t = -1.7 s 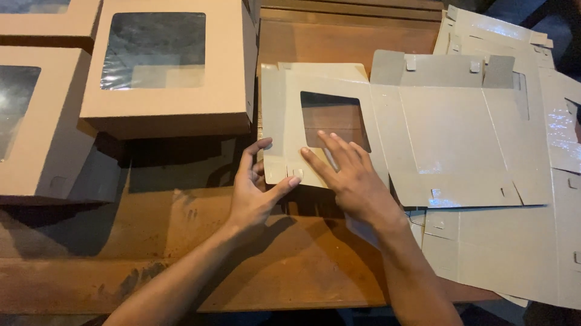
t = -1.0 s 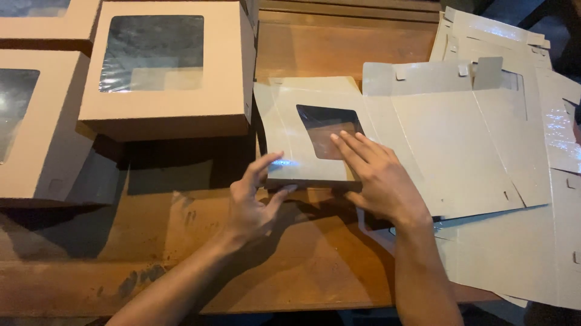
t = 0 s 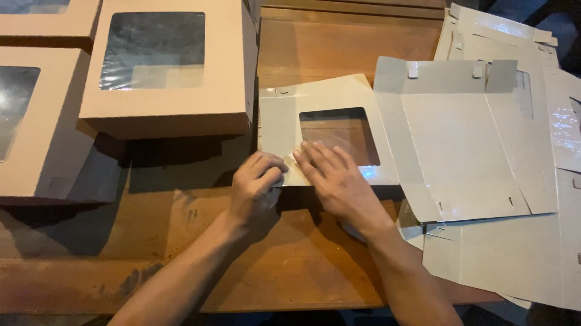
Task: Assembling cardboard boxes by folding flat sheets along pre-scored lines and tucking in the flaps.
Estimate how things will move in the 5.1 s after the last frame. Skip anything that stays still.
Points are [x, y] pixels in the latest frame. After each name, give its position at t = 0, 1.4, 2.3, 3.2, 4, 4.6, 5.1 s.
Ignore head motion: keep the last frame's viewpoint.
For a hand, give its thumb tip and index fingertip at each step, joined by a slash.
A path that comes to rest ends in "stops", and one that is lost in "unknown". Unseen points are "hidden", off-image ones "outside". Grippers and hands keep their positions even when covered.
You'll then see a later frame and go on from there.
flat cardboard box blank with window: [404, 143] [400, 143] [397, 144] [409, 142] [414, 141] [416, 142] [411, 144]
left hand: [286, 172]/[279, 184] [292, 171]/[295, 162] [300, 170]/[295, 150] [296, 175]/[295, 179] [304, 179]/[302, 180] [303, 186]/[289, 176] [296, 180]/[290, 203]
right hand: [318, 180]/[296, 155] [354, 175]/[347, 151] [377, 175]/[375, 159] [319, 174]/[306, 155] [305, 175]/[296, 163] [309, 175]/[302, 164] [299, 179]/[295, 165]

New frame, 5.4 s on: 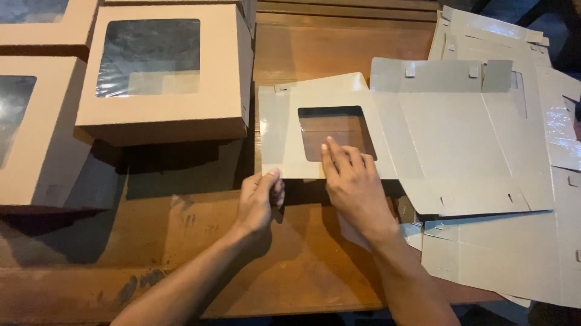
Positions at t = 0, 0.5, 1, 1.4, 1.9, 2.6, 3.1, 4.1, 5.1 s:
flat cardboard box blank with window: [404, 140] [394, 147] [394, 147] [378, 149] [302, 168] [346, 176] [338, 171] [352, 169] [345, 176]
left hand: [277, 170]/[281, 193] [306, 175]/[306, 203] [333, 147]/[330, 169] [305, 108]/[313, 83] [159, 24]/[186, 34] [315, 94]/[313, 78] [282, 92]/[286, 98] [312, 134]/[304, 128] [322, 117]/[314, 110]
right hand: [329, 174]/[324, 151] [319, 171]/[317, 151] [340, 206]/[355, 134] [407, 139]/[429, 88] [365, 126]/[371, 125] [414, 200]/[416, 186] [397, 123]/[401, 109] [411, 133]/[420, 125] [402, 134]/[414, 116]

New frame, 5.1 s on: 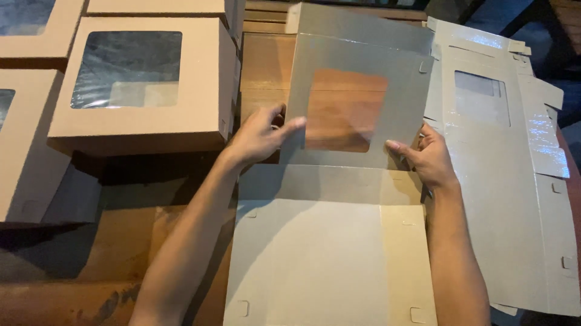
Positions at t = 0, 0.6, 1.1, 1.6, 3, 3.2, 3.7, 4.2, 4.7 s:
flat cardboard box blank with window: [331, 186] [325, 192] [322, 197] [320, 213] [333, 188] [341, 187] [336, 178] [330, 171] [326, 175]
left hand: [305, 128]/[298, 120] [294, 116]/[286, 103] [283, 96]/[278, 121] [270, 90]/[278, 111] [305, 127]/[296, 117] [307, 134]/[295, 112] [293, 142]/[283, 119] [296, 187]/[279, 159] [264, 162]/[261, 149]
right hand: [387, 143]/[398, 125] [374, 150]/[383, 131] [379, 145]/[387, 126] [363, 154]/[372, 133] [405, 131]/[412, 117] [410, 129]/[420, 116] [405, 120]/[421, 106] [388, 140]/[408, 111] [383, 154]/[410, 139]

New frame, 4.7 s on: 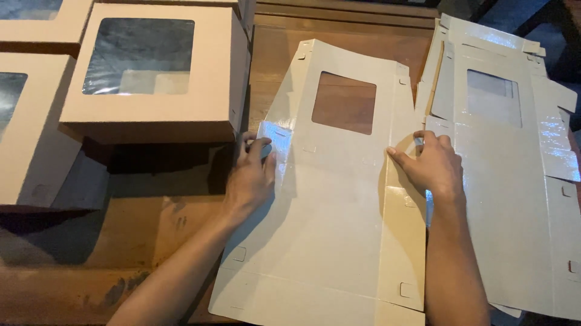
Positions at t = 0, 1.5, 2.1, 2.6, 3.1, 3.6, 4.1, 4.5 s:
flat cardboard box blank with window: [334, 170] [337, 158] [335, 164] [334, 163] [335, 163] [334, 165] [337, 162] [333, 165]
left hand: [273, 155]/[270, 141] [280, 157]/[267, 135] [272, 147]/[264, 141] [276, 157]/[265, 120] [277, 150]/[263, 126] [284, 135]/[263, 145] [274, 146]/[258, 116] [277, 140]/[287, 151]
right hand: [392, 151]/[420, 136] [418, 134]/[429, 116] [406, 142]/[412, 123] [404, 144]/[410, 123] [405, 143]/[411, 123] [405, 145]/[408, 128] [407, 142]/[409, 125] [401, 142]/[400, 128]

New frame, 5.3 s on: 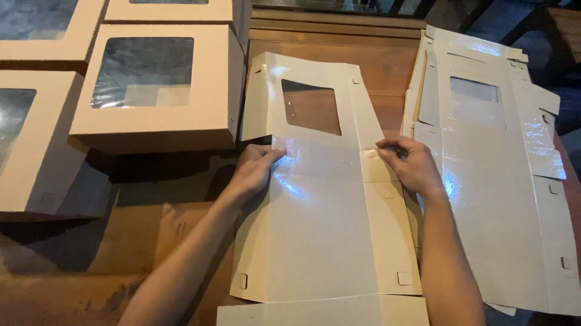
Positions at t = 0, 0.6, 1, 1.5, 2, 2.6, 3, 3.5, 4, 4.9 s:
flat cardboard box blank with window: [320, 174] [324, 172] [321, 165] [321, 165] [321, 164] [321, 164] [320, 165] [320, 166] [321, 161] [321, 161]
left hand: [292, 142]/[288, 166] [280, 126]/[283, 145] [280, 121]/[280, 138] [274, 137]/[272, 140] [280, 148]/[273, 141] [304, 184]/[279, 149] [304, 184]/[278, 152] [304, 187]/[280, 158] [305, 200]/[280, 160] [298, 197]/[282, 161]
right hand: [380, 152]/[379, 144] [372, 153]/[372, 144] [361, 170]/[373, 143] [357, 168]/[377, 140] [360, 167]/[378, 137] [360, 166]/[378, 137] stops

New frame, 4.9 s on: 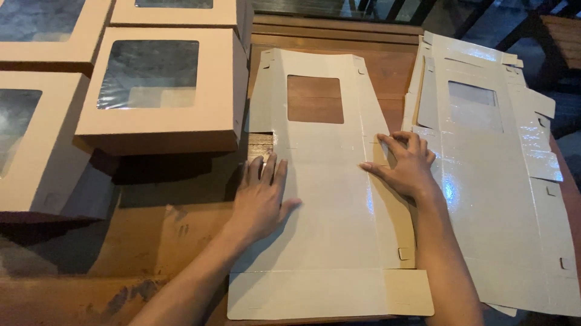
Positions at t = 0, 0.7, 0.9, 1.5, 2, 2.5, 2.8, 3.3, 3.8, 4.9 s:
flat cardboard box blank with window: [320, 163] [322, 161] [321, 162] [320, 162] [321, 167] [338, 153] [339, 156] [337, 157] [334, 158] [326, 162]
left hand: [298, 199]/[282, 163] [284, 187]/[260, 170] [274, 184]/[259, 170] [271, 175]/[255, 162] [271, 172]/[262, 166] [262, 161]/[260, 155] [256, 167]/[270, 161] [261, 169]/[261, 150] [269, 163]/[272, 170] [285, 179]/[287, 189]
right hand: [361, 164]/[379, 138] [360, 163]/[382, 138] [360, 163]/[382, 138] [360, 164]/[383, 136] [372, 163]/[391, 128] [417, 135]/[425, 116] [415, 137]/[421, 118] [409, 141]/[418, 121] [400, 142]/[404, 124] [390, 146]/[395, 126]

